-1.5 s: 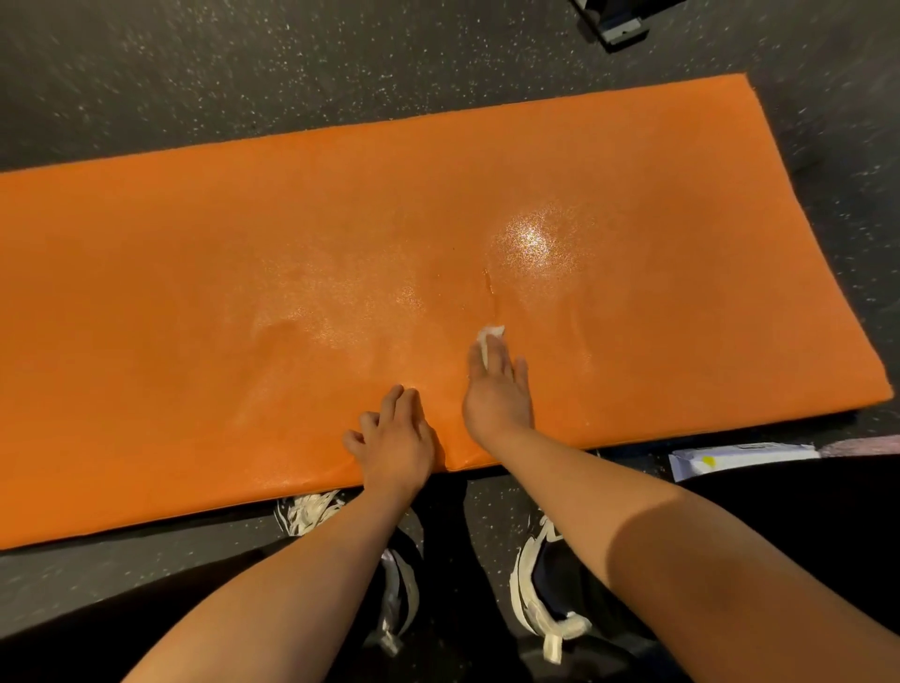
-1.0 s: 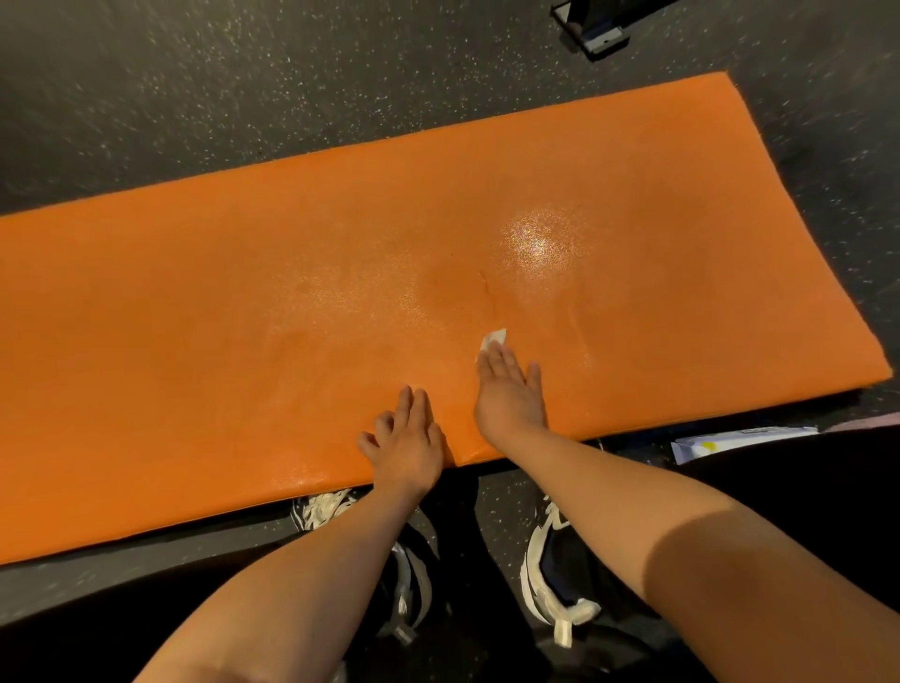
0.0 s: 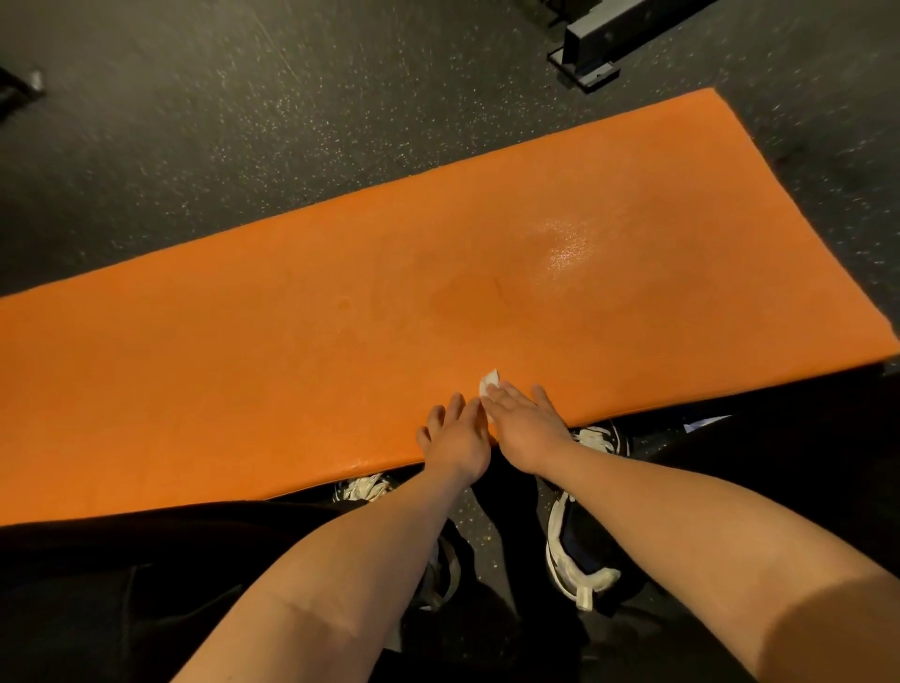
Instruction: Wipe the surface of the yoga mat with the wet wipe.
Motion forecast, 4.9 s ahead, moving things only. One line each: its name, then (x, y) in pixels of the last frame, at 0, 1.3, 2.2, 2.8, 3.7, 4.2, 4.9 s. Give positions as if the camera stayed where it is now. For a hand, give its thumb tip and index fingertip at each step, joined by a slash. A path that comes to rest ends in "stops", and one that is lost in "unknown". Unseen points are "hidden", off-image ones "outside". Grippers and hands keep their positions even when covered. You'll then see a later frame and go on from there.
white wet wipe: (488, 383) (496, 371) (494, 323) (504, 297) (472, 303) (406, 319) (454, 296)
left hand: (482, 420)/(478, 398) (487, 405)/(484, 384) (460, 353)/(449, 332) (445, 360)/(433, 334) (433, 367)/(419, 338) (401, 364)/(390, 340) (441, 334)/(430, 312)
right hand: (508, 420)/(485, 387) (505, 412)/(490, 376) (506, 353)/(496, 322) (507, 336)/(504, 298) (477, 345)/(473, 314) (422, 356)/(408, 329) (461, 332)/(457, 305)

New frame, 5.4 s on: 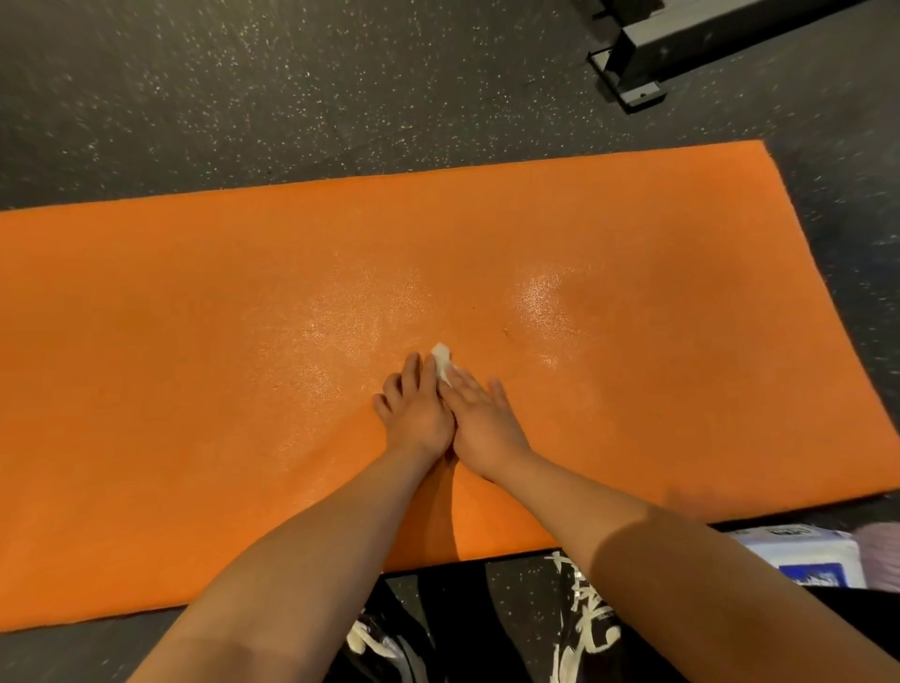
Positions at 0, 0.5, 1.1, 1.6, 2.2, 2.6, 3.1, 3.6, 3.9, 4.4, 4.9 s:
white wet wipe: (442, 359) (428, 333) (465, 311) (458, 282) (446, 272) (485, 245) (474, 240) (470, 212) (462, 200) (471, 174) (421, 157)
left hand: (443, 389)/(430, 356) (438, 382)/(420, 349) (417, 374)/(392, 341) (398, 360)/(382, 329) (397, 337)/(388, 306) (394, 320)/(385, 291) (390, 308)/(382, 280) (395, 272)/(390, 247) (394, 256)/(390, 234) (393, 222)/(380, 199) (388, 231)/(366, 198)
right hand: (456, 413)/(442, 372) (440, 380)/(429, 340) (487, 349)/(475, 302) (456, 318)/(460, 284) (446, 314)/(447, 275) (471, 278)/(483, 250) (465, 276)/(476, 246) (458, 248)/(468, 219) (461, 232)/(463, 204) (465, 207)/(471, 180) (424, 185)/(426, 161)

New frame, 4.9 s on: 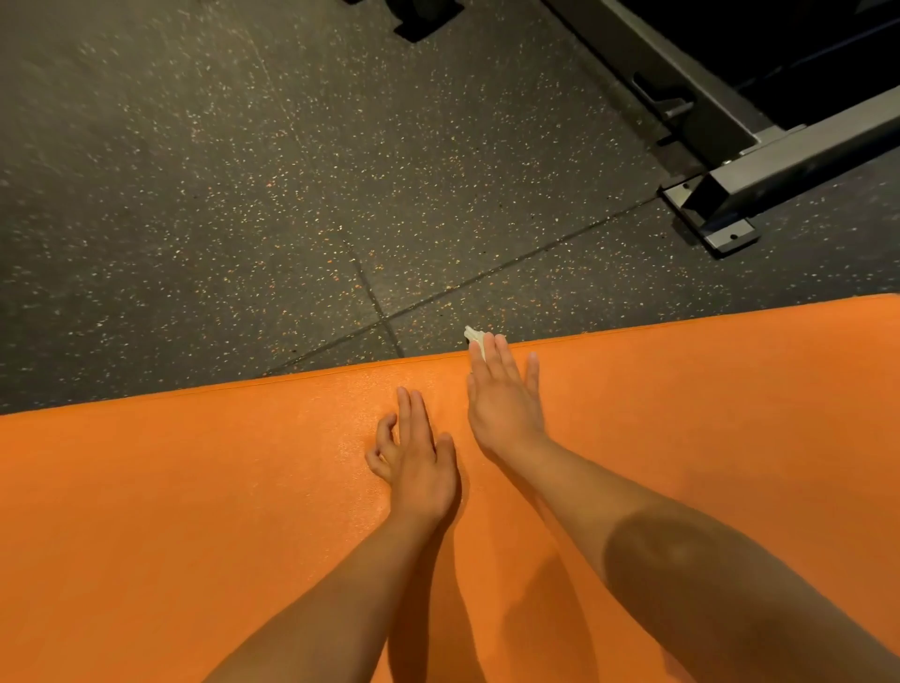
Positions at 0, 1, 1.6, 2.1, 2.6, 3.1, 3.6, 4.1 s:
white wet wipe: (475, 338) outside (418, 573) (315, 581) outside outside outside outside
left hand: (438, 434)/(409, 392) outside/(412, 674) (382, 679)/(358, 619) (338, 677)/(309, 626) outside outside outside outside
right hand: (480, 373)/(480, 339) outside (426, 636)/(419, 574) (342, 629)/(325, 574) outside outside outside outside

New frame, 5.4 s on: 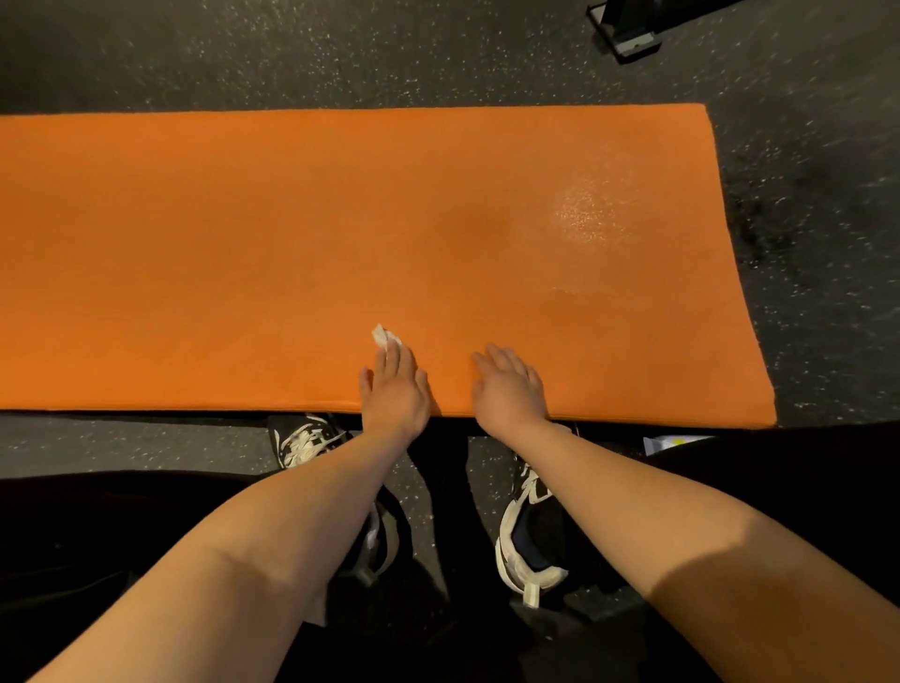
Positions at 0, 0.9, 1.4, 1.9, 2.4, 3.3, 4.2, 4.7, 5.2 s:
white wet wipe: (385, 338) (468, 352) (473, 359) (471, 355) (505, 355) (487, 353) (505, 355) (495, 341) (511, 351)
left hand: (417, 367)/(399, 344) (478, 392)/(478, 356) (485, 397)/(480, 358) (490, 389)/(483, 355) (512, 397)/(515, 361) (511, 392)/(500, 363) (501, 320)/(497, 319) (495, 330)/(476, 307) (512, 331)/(485, 313)
right hand: (483, 378)/(477, 350) (516, 388)/(519, 360) (523, 386)/(520, 361) (540, 397)/(535, 362) (545, 392)/(549, 360) (559, 395)/(570, 361) (509, 347)/(509, 340) (526, 360)/(520, 351) (535, 351)/(528, 337)

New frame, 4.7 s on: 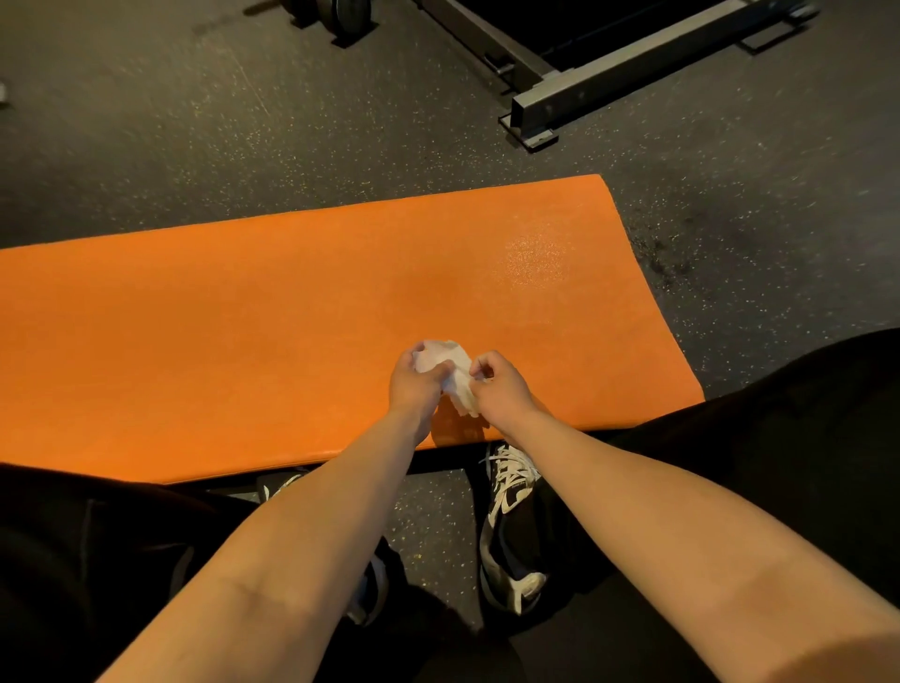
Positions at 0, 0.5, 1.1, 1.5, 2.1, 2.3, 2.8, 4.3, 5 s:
white wet wipe: (450, 372) (466, 379) (469, 384) (470, 397) (474, 398) (467, 396) (464, 416) (496, 393) (438, 375)
left hand: (450, 363)/(432, 347) (464, 362)/(440, 352) (444, 373)/(447, 365) (455, 372)/(459, 367) (467, 396)/(467, 394) (457, 388)/(457, 398) (444, 452)/(435, 411) (442, 442)/(447, 427) (432, 389)/(430, 374)
right hand: (479, 385)/(471, 376) (486, 376)/(476, 364) (490, 371)/(480, 364) (488, 386)/(471, 368) (492, 375)/(487, 376) (467, 383)/(477, 378) (491, 429)/(475, 389) (505, 422)/(503, 381) (442, 401)/(439, 370)

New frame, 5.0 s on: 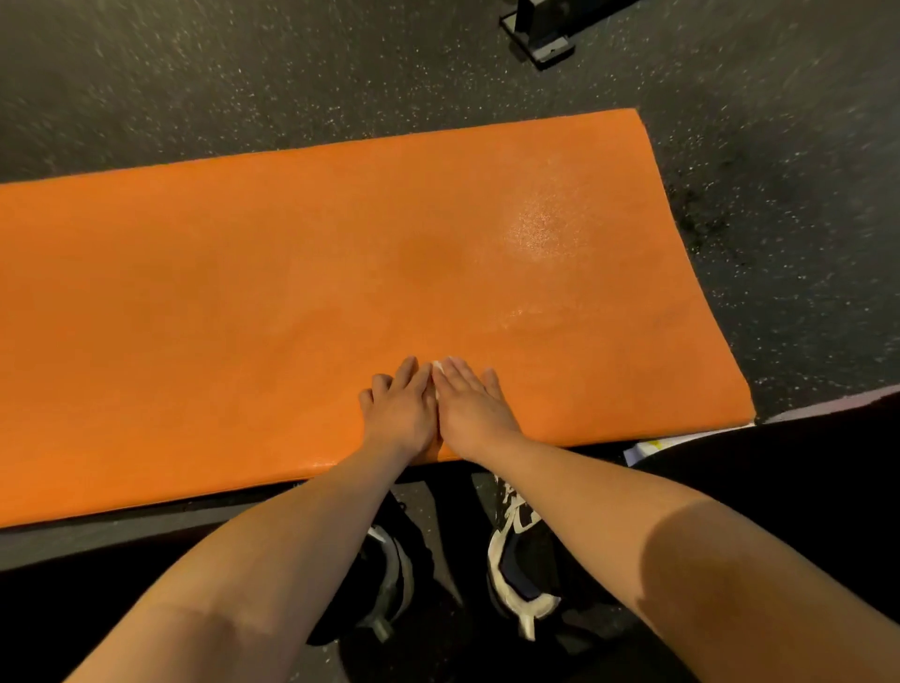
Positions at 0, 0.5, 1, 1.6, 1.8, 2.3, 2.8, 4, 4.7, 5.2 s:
white wet wipe: (437, 366) (428, 338) (472, 339) (495, 348) (433, 371) (431, 385) (454, 400) (441, 314) (416, 283) (417, 275)
left hand: (431, 384)/(427, 362) (416, 365)/(414, 340) (423, 386)/(417, 354) (426, 387)/(418, 358) (423, 384)/(418, 358) (424, 409)/(418, 382) (427, 425)/(426, 390) (415, 348)/(413, 325) (407, 317)/(405, 291) (407, 318)/(402, 288)
right hand: (444, 398)/(438, 359) (445, 365)/(434, 329) (484, 378)/(474, 334) (500, 392)/(501, 343) (442, 405)/(434, 366) (444, 419)/(432, 379) (467, 437)/(460, 392) (449, 348)/(436, 312) (419, 319)/(415, 281) (430, 313)/(416, 276)

